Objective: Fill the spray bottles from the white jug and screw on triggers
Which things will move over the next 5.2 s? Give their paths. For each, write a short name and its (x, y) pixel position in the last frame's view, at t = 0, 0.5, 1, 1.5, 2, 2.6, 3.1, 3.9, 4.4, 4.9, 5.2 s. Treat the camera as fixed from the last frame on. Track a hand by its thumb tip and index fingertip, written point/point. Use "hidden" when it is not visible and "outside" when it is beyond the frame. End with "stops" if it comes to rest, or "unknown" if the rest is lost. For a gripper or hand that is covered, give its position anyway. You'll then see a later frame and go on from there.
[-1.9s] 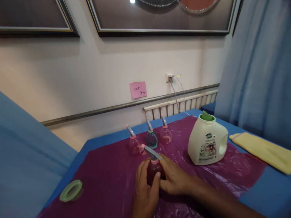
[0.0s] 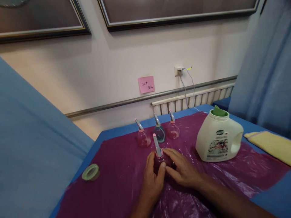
left hand: (161, 162)/(157, 151) (162, 163)/(158, 151) (163, 163)/(158, 152) (163, 162)/(159, 150) (164, 163)/(159, 149) (138, 173)/(134, 160) (120, 176)/(115, 166) (127, 179)/(124, 166) unknown
right hand: (167, 168)/(160, 151) (167, 168)/(161, 151) (167, 168)/(161, 151) (167, 167)/(160, 149) (167, 166)/(161, 148) (172, 170)/(170, 147) (229, 185)/(224, 171) (233, 192)/(227, 180) (235, 195)/(229, 183) (238, 196)/(231, 184) (237, 194)/(231, 183)

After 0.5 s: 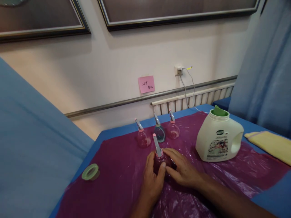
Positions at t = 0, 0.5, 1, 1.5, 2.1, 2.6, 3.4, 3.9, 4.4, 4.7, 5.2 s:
left hand: (162, 162)/(158, 151) (162, 163)/(158, 151) (163, 162)/(159, 150) (164, 163)/(159, 149) (138, 173)/(134, 160) (120, 175)/(115, 166) (127, 179)/(124, 166) unknown
right hand: (167, 168)/(161, 151) (167, 168)/(160, 151) (166, 167)/(160, 149) (167, 166)/(161, 148) (172, 170)/(170, 147) (229, 185)/(224, 171) (233, 192)/(227, 180) (235, 195)/(229, 183) (238, 196)/(230, 183) (237, 194)/(231, 183) (234, 190)/(228, 181)

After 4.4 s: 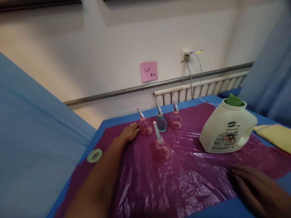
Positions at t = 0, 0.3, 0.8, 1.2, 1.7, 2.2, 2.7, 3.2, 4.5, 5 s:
left hand: (139, 128)/(139, 125) (132, 136)/(130, 129) (84, 196)/(83, 183) (120, 201)/(121, 181) (159, 151)/(150, 136) (154, 145)/(151, 136) (160, 149)/(160, 167) (152, 143)/(158, 167) (163, 144)/(152, 135) (164, 143)/(150, 136)
right hand: (238, 185)/(231, 173) (238, 183)/(232, 173) (235, 180)/(229, 171) (233, 181)/(225, 171) (173, 149)/(169, 139) (169, 145)/(167, 134) (169, 148)/(177, 160) (173, 139)/(182, 157) (163, 153)/(162, 135) (162, 153)/(160, 142)

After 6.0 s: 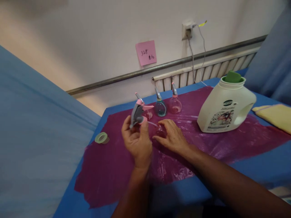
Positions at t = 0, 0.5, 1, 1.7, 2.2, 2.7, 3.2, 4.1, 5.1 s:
grey and pink spray trigger: (139, 114) (113, 144) (111, 163) (108, 164) stops
white jug with green spout: (226, 107) (226, 107) (226, 107) (226, 107) (226, 107) (226, 107) (226, 107) (226, 107) (220, 111)
left hand: (145, 120)/(130, 117) (116, 143)/(107, 140) (114, 163)/(115, 168) unknown
right hand: (154, 137)/(157, 125) (155, 138)/(158, 127) (156, 138)/(158, 127) (156, 135)/(159, 124) (155, 136)/(159, 122) (160, 131)/(162, 117) (166, 126)/(164, 117) (234, 120)/(234, 103) (234, 110)/(232, 110)

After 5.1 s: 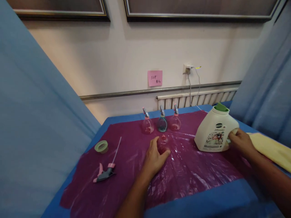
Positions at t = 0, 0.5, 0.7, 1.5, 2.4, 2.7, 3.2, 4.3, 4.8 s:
white jug with green spout: (216, 131) (214, 133) (212, 135) (209, 134) (210, 133) (211, 132) stops
left hand: (167, 151)/(159, 137) (168, 152)/(160, 137) (169, 151)/(160, 137) (167, 151)/(161, 134) (169, 152)/(163, 136) stops
right hand: (227, 132)/(226, 132) (226, 126)/(222, 125) (220, 124)/(217, 124) (211, 122)/(213, 122) (213, 119)/(214, 119) (213, 119)/(216, 119) stops

